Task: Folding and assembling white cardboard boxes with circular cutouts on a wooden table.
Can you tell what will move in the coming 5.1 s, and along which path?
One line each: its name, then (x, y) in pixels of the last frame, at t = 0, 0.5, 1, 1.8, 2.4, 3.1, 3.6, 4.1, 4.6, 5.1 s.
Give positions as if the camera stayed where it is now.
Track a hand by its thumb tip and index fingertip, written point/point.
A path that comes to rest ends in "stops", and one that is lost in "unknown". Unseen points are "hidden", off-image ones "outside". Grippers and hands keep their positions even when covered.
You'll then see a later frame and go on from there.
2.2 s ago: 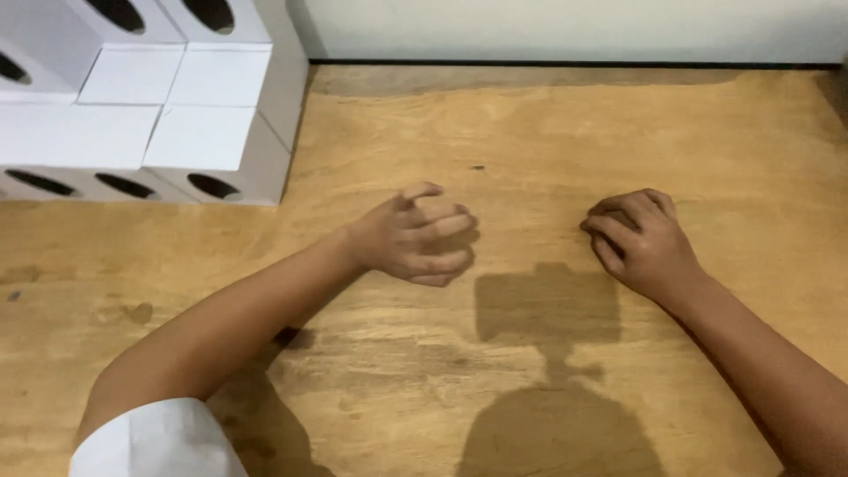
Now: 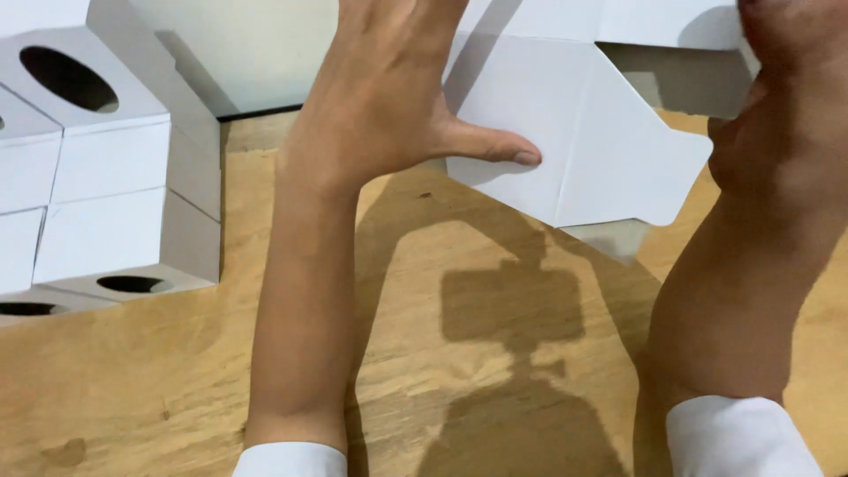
white cardboard box with circular cutout: (583, 113) (541, 112) (524, 76) (543, 47) (560, 56) (494, 82) (474, 175) (459, 195) (434, 226) (439, 226)
right hand: (719, 20)/outside outside/(680, 24) (751, 109)/outside (650, 30)/(673, 21) (655, 47)/(673, 75) (598, 37)/(609, 54) (458, 229)/(455, 229) (468, 232)/(473, 200) (454, 266)/(449, 252) (455, 256)/(460, 260)

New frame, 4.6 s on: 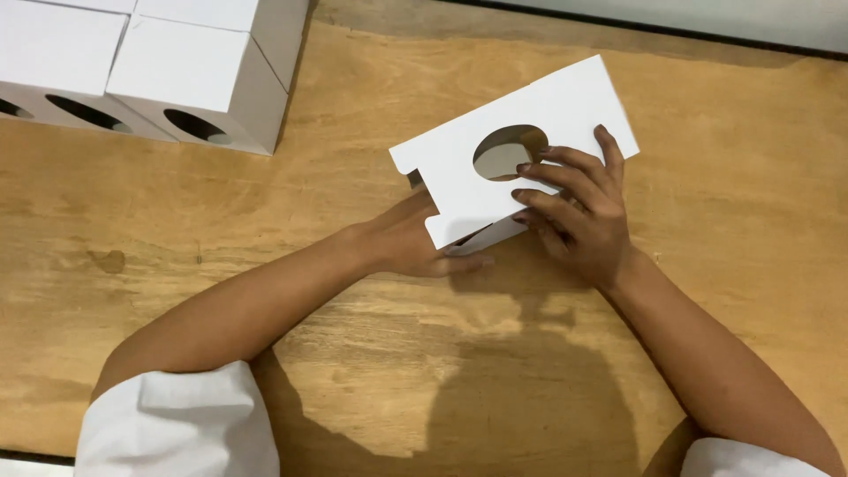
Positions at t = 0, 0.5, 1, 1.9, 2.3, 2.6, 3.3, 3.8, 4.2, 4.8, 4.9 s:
left hand: (501, 256)/(509, 212) (501, 272)/(518, 211) (488, 243)/(468, 235) (490, 238)/(484, 226) (499, 242)/(488, 237) (498, 242)/(480, 242) (489, 233)/(468, 231) (492, 231)/(474, 232) (492, 231)/(479, 232) (487, 229)/(483, 218) (488, 230)/(489, 211)
right hand: (512, 211)/(514, 195) (518, 201)/(521, 208) (572, 159)/(569, 175) (509, 215)/(511, 217) (496, 216)/(497, 225) (497, 217)/(504, 226) (553, 165)/(560, 178) (512, 202)/(508, 204) (518, 194)/(509, 210) (550, 171)/(555, 163) (554, 164)/(558, 169)

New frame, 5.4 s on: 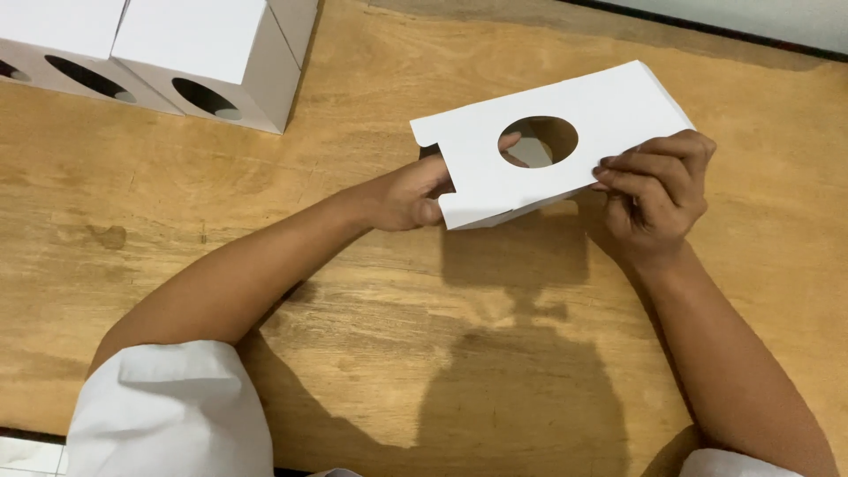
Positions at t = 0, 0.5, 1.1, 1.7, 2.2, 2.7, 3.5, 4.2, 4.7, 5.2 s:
white cardboard box with circular cutout: (541, 146) (533, 157) (521, 165) (520, 164) (522, 167) (517, 155) (525, 158) (507, 158) stops
left hand: (434, 204)/(513, 145) (490, 219)/(531, 206) (500, 254)/(518, 234) (497, 251)/(523, 234) (502, 245)/(520, 242) (497, 235)/(524, 220) (428, 175)/(496, 146) (491, 234)/(515, 232) (489, 237)/(510, 235) (498, 237)/(514, 232)
right hand: (620, 158)/(602, 180) (606, 177)/(619, 169) (587, 171)/(573, 193) (541, 200)/(538, 217) (529, 209)/(522, 225) (559, 179)/(552, 182) (586, 168)/(582, 187) (561, 186)/(558, 193) (556, 189)/(547, 206) (529, 202)/(529, 220)

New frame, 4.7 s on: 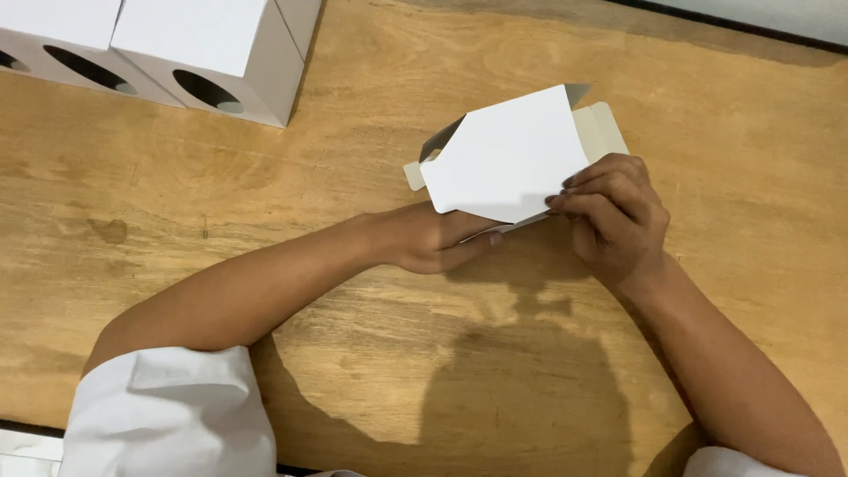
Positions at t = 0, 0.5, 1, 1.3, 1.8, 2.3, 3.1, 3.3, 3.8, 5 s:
white cardboard box with circular cutout: (514, 159) (512, 162) (516, 162) (523, 161) (551, 163) (546, 162) (520, 126) (520, 122) (520, 128) (501, 114)
left hand: (494, 236)/(516, 234) (504, 237)/(520, 232) (501, 280)/(532, 234) (479, 184)/(503, 168) (495, 242)/(501, 234) (483, 257)/(505, 229) (496, 235)/(518, 221) (500, 235)/(524, 220) (489, 218)/(500, 217) (500, 179)/(494, 112)
right hand: (564, 189)/(554, 205) (536, 201)/(535, 220) (519, 223)/(517, 232) (520, 232)/(518, 239) (603, 174)/(591, 199) (561, 186)/(556, 211) (496, 256)/(536, 172) (523, 222)/(546, 167) (584, 199)/(563, 165) (540, 190)/(584, 154)

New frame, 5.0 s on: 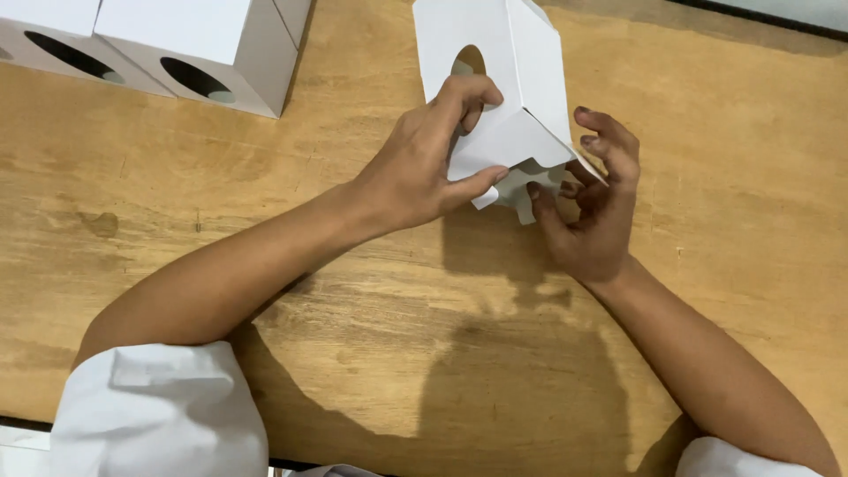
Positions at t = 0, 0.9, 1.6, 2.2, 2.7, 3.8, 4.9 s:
white cardboard box with circular cutout: (501, 103) (524, 109) (514, 88) (513, 102) (513, 105) (503, 102) (526, 94)
left hand: (499, 171)/(493, 101) (492, 172)/(478, 130) (484, 159)/(460, 123) (484, 172)/(462, 137) (491, 177)/(464, 134) (497, 172)/(475, 146) (487, 167)/(467, 151)
right hand: (540, 182)/(586, 145) (579, 196)/(581, 169) (539, 220)/(533, 201) (547, 216)/(563, 174) (542, 199)/(559, 177) (522, 189)/(526, 156) (565, 170)/(581, 160)

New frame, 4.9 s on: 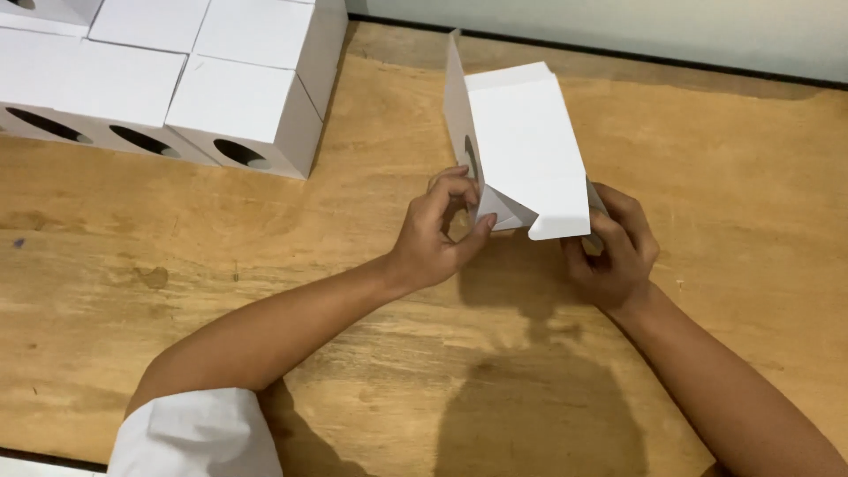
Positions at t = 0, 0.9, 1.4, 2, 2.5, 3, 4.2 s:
white cardboard box with circular cutout: (519, 156) (496, 163) (506, 172) (511, 155) stops
left hand: (490, 219)/(472, 206) (508, 233)/(501, 235) (510, 250)/(513, 253) (475, 199)/(458, 175) (504, 234)/(489, 198) (500, 226)/(487, 194) (497, 229)/(483, 196)
right hand: (561, 218)/(574, 209) (542, 224)/(552, 210) (568, 204)/(570, 205) (589, 235)/(577, 205) (545, 217)/(567, 204) (556, 215)/(586, 213) (552, 215)/(600, 173)

